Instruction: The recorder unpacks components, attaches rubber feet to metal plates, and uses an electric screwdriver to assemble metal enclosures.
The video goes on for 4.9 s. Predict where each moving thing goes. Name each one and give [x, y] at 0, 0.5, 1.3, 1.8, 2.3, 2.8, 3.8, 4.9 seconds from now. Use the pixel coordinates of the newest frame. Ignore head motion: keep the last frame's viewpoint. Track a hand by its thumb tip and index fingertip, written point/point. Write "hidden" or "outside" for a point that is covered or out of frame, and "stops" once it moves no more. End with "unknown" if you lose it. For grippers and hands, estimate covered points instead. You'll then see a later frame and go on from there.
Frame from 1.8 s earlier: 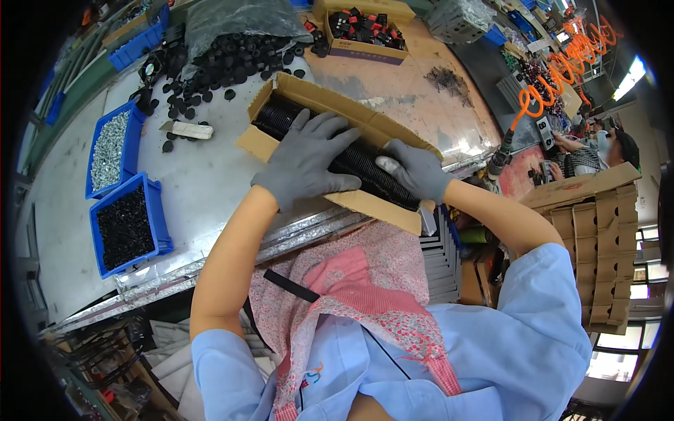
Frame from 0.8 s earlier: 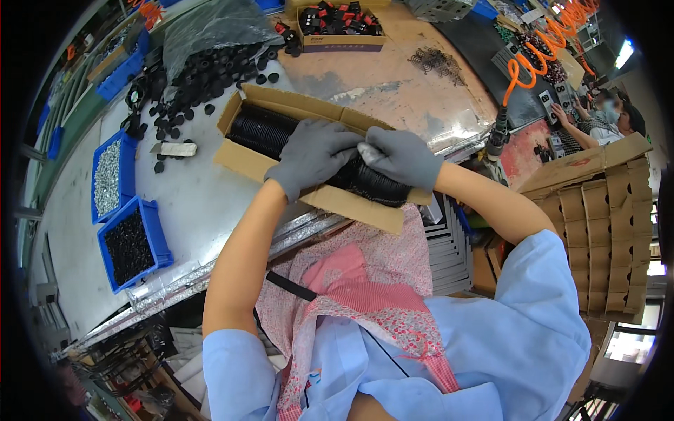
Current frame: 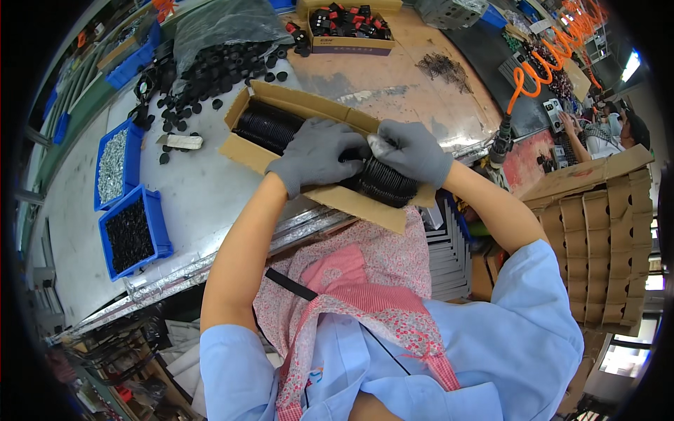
stack of black wire grilles: [385, 181] [388, 153] [454, 103] [433, 63] [427, 54] stops
stack of black wire grilles: hidden hidden [351, 167] [355, 160] [356, 155] [353, 163] [348, 173] [334, 159]
left hand: [354, 167]/[357, 147] [356, 167]/[354, 142] [359, 172]/[362, 157] [358, 172]/[361, 161] [359, 170]/[362, 159] [358, 170]/[360, 158] [358, 165]/[358, 154] [306, 126]/[312, 119]
right hand: [369, 145]/[383, 146] [381, 109]/[390, 119] [460, 83]/[462, 90] [438, 49]/[442, 55] [456, 42]/[451, 48] [456, 57]/[457, 62] [410, 139]/[401, 131] [370, 169]/[357, 162]

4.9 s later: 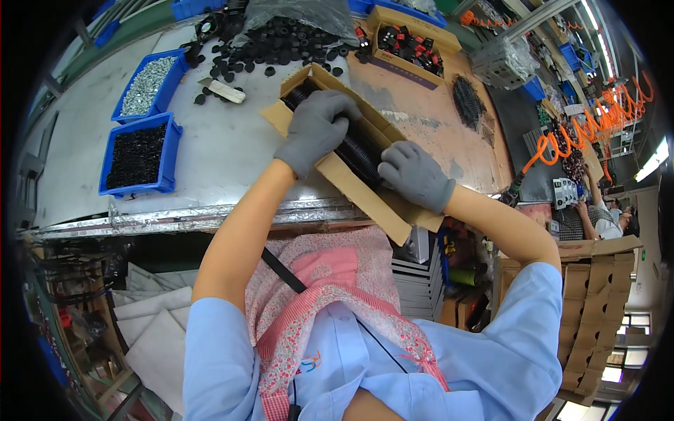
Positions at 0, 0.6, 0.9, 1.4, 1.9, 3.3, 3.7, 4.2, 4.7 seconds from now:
stack of black wire grilles: [365, 158] [365, 168] [370, 171] [373, 177] [479, 131] [472, 120] [480, 117] stops
stack of black wire grilles: [326, 121] [329, 124] [333, 129] [340, 130] [341, 133] [344, 132] [339, 130] [332, 128] [348, 143]
left hand: [349, 121]/[357, 118] [345, 137]/[343, 121] [345, 139]/[342, 123] [344, 143]/[343, 120] [344, 146]/[343, 122] [343, 145]/[340, 122] [347, 144]/[344, 118] [307, 123]/[319, 107] [317, 120]/[317, 110]
right hand: [390, 181]/[381, 170] [379, 172]/[359, 154] [385, 180]/[361, 158] [383, 189]/[355, 166] [478, 147]/[481, 118] [486, 133]/[486, 104] [406, 136]/[396, 117] [341, 139]/[320, 119] [350, 154]/[328, 138]

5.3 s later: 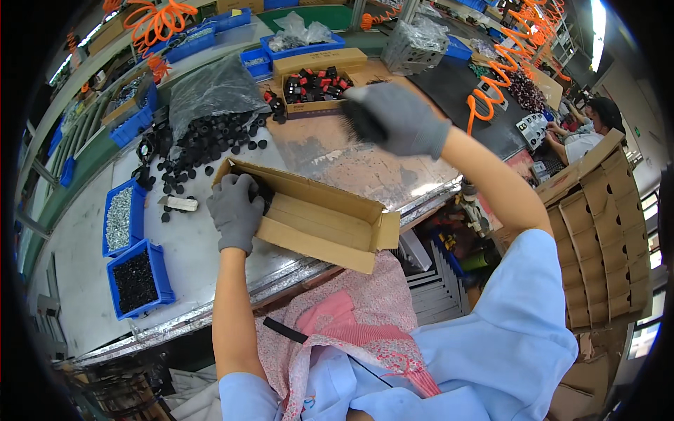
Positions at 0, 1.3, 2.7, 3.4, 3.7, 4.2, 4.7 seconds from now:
long brown cardboard box: [305, 216] [307, 216] [290, 215] [319, 115] [341, 61] [315, 57] [295, 53]
stack of black wire grilles: [363, 119] [426, 137] stops
left hand: [256, 201]/[251, 191] [260, 198]/[254, 190] [238, 202]/[225, 191] [249, 212]/[242, 199] [259, 215]/[253, 201] [262, 222]/[258, 208] [260, 214]/[257, 202]
right hand: [374, 134]/[348, 103] [443, 138]/[420, 116] [297, 235]/[285, 181] [324, 102]/[323, 89] [343, 45]/[351, 39] [340, 48]/[342, 37] [351, 127]/[344, 117]

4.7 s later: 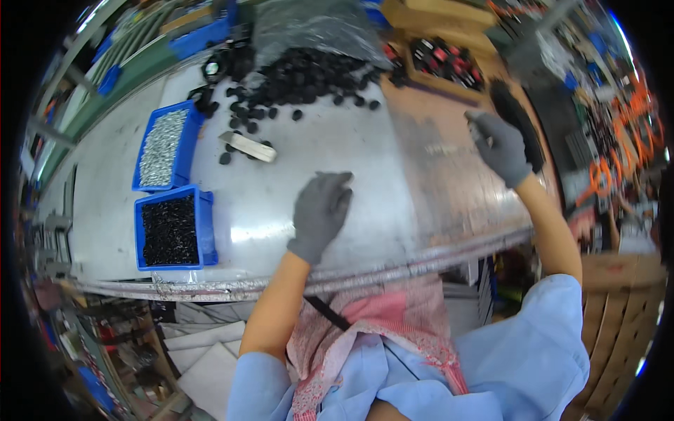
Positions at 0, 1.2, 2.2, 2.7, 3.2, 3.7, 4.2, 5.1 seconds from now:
gray L-shaped metal plate: hidden [430, 337] [435, 345] [440, 347] [450, 371] [492, 341] [398, 200] [324, 196]
gray L-shaped metal plate: hidden [432, 345] [436, 353] [444, 354] [467, 375] [463, 338] [427, 196] [482, 254]
left hand: [346, 191]/[346, 177] [223, 145]/[223, 124] [257, 184]/[245, 166] [256, 187]/[245, 171] [256, 190]/[247, 174] [266, 192]/[259, 174] [294, 243]/[314, 196] [352, 246]/[350, 237]
right hand: [477, 128]/[472, 113] [429, 338]/[426, 340] [434, 346]/[433, 347] [451, 341]/[448, 348] [469, 366]/[467, 369] [501, 359]/[504, 351] [476, 237]/[485, 207] [577, 234]/[563, 252]

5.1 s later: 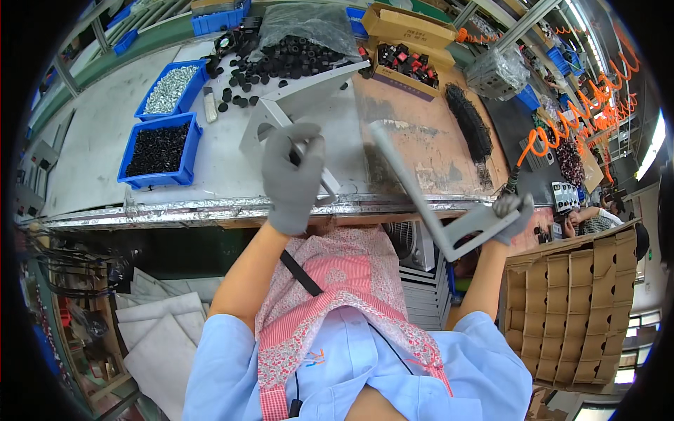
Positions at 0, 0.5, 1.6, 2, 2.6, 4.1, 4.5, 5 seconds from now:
gray L-shaped metal plate: [300, 121] [353, 171] stops
gray L-shaped metal plate: [434, 216] [421, 181] [413, 170] stops
plastic bag of rubber feet: [305, 32] [305, 32] [305, 32] [305, 26] [310, 29] [319, 27] stops
round black rubber foot: hidden hidden hidden hidden hidden hidden [374, 99] [383, 114]
left hand: [316, 143]/[316, 133] [402, 238]/[399, 231] [270, 73]/[262, 58] [319, 31]/[310, 26] [323, 48]/[315, 40] [245, 88]/[250, 85] [282, 101]/[290, 99] [334, 121]/[325, 120]
right hand: [525, 196]/[514, 213] [432, 229]/[423, 225] [335, 97]/[348, 80] [334, 99]/[346, 84] [328, 96]/[340, 78] [342, 80]/[343, 81] [377, 90]/[367, 89] [381, 118]/[378, 115]

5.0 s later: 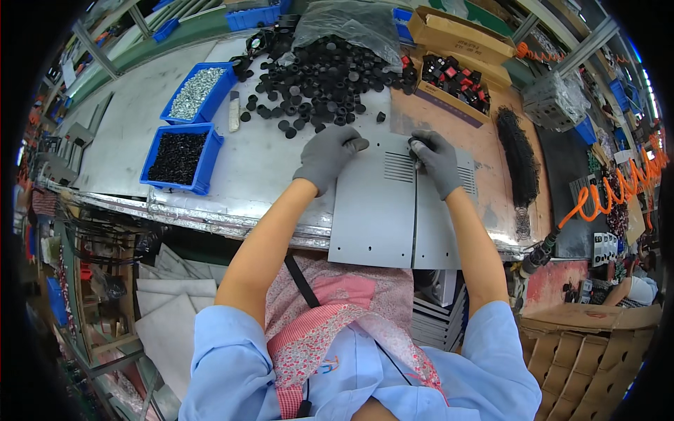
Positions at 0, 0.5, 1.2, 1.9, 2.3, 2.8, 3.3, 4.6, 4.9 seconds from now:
round black rubber foot: [380, 117] [380, 117] [380, 117] [380, 117] [383, 116] [430, 203] [430, 214] stops
round black rubber foot: hidden hidden hidden hidden hidden hidden [352, 186] [391, 216] [391, 216]
round black rubber foot: hidden hidden hidden hidden hidden hidden [456, 226] [467, 237] [467, 237]
left hand: [361, 144]/[352, 140] [366, 148]/[356, 140] [337, 113]/[333, 108] [363, 144]/[359, 143] [347, 154]/[340, 134] [397, 218]/[392, 203] [350, 173]/[363, 164] [211, 81]/[201, 72] [218, 73]/[210, 73]
right hand: [416, 145]/[414, 139] [410, 145]/[409, 141] [430, 145]/[430, 135] [455, 165]/[462, 158] [385, 119]/[392, 116] [426, 212]/[434, 200] [454, 226]/[453, 205] [529, 262]/[535, 258] [528, 264]/[536, 258]

